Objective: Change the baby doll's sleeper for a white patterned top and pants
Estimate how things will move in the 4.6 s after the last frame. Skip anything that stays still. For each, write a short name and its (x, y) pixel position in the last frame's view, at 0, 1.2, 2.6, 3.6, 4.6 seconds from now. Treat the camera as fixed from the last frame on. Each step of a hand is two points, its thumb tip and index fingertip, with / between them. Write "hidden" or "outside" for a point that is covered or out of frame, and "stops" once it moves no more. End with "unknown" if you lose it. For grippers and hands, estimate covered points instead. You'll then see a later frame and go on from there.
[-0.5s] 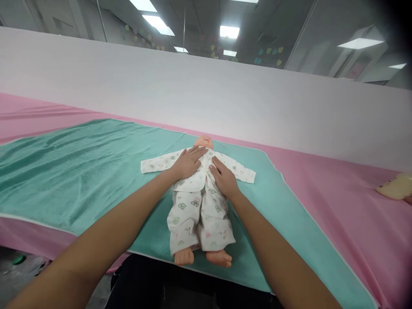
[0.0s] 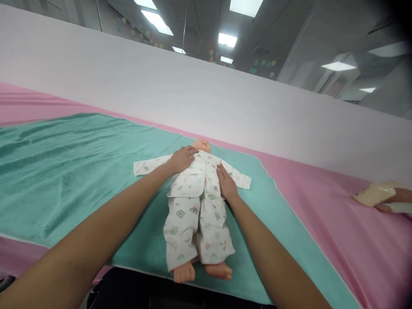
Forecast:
white patterned baby pants: (198, 229) (198, 229) (198, 226) (202, 238) (204, 246)
left hand: (193, 156)/(199, 152) (178, 158)/(177, 156) (182, 207)/(181, 194) (170, 292)/(180, 279) outside/(212, 308)
right hand: (219, 168)/(218, 163) (241, 176)/(239, 176) (221, 192)/(227, 199) outside outside

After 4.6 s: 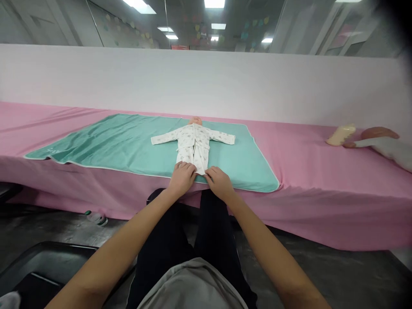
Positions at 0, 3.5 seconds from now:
left hand: (198, 173)/(196, 174) (169, 162)/(174, 165)

